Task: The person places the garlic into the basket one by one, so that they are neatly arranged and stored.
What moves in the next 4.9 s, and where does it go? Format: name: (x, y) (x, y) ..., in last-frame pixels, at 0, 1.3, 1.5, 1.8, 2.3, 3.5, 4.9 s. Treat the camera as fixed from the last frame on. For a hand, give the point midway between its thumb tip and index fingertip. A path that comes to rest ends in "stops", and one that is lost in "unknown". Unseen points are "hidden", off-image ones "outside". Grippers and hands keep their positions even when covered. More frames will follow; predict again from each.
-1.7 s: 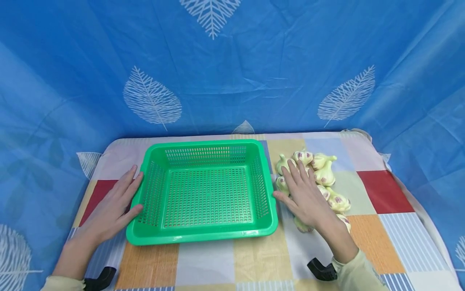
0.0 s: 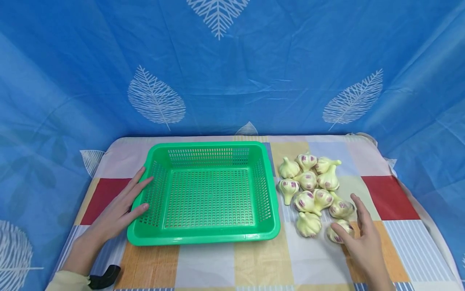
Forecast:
garlic bulb: (339, 231) (339, 232) (340, 232) (340, 232) (348, 227) (304, 190) (241, 170)
right hand: (345, 210) (341, 228) (342, 228) (343, 229) (352, 226) (305, 189) (239, 169)

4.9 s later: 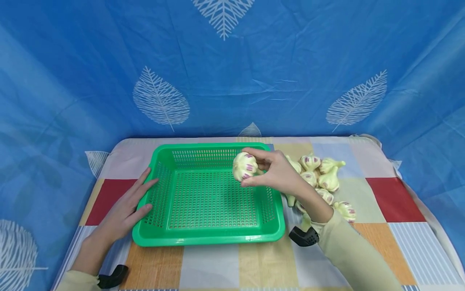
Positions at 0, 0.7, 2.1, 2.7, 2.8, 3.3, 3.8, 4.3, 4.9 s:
garlic bulb: (245, 167) (212, 165) (180, 174) stops
right hand: (243, 167) (208, 167) (176, 176) (172, 177) (172, 177) (172, 175) (174, 172) (185, 178) (219, 192)

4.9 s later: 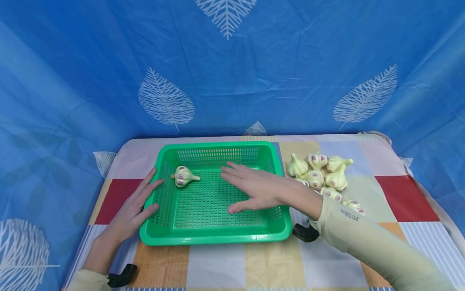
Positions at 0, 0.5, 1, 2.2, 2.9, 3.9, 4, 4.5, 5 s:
right hand: (224, 192) (251, 201) (282, 208) (361, 228) (370, 217) (351, 208) (350, 209) (349, 211) (354, 213)

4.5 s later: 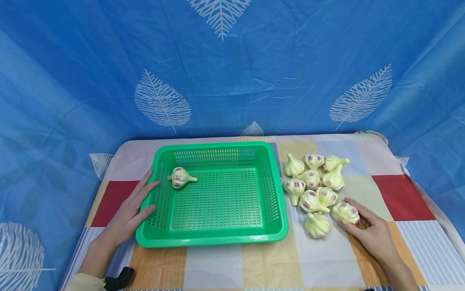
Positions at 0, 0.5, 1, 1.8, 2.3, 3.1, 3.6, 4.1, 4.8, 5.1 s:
garlic bulb: (345, 213) (349, 214) (348, 208) (317, 192) (288, 189) (251, 173) (226, 170) (208, 171) (199, 176) (198, 180)
right hand: (346, 211) (351, 212) (349, 210) (314, 193) (287, 189) (250, 174) (225, 174) (206, 176) (198, 179) (197, 185)

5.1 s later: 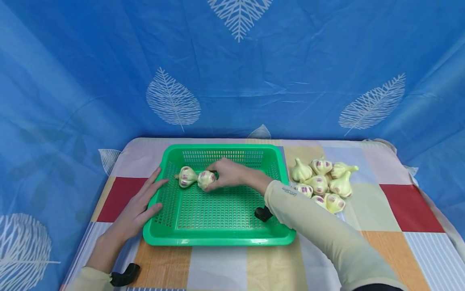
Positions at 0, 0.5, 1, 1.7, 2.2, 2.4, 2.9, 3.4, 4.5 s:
right hand: (205, 184) (203, 186) (203, 188) (204, 179) (207, 177) (215, 177) (251, 187) (283, 193) (336, 213)

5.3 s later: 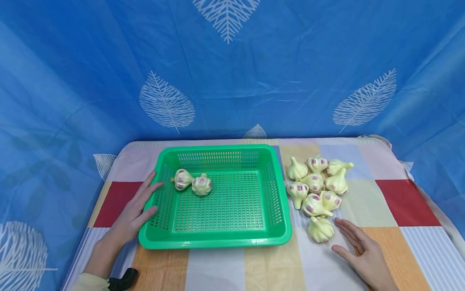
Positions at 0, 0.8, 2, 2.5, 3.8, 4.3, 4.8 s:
garlic bulb: (320, 230) (321, 230) (333, 228) (338, 220) (270, 180) (247, 175) (229, 165)
right hand: (338, 234) (319, 228) (332, 225) (342, 215) (269, 181) (246, 180) (228, 173)

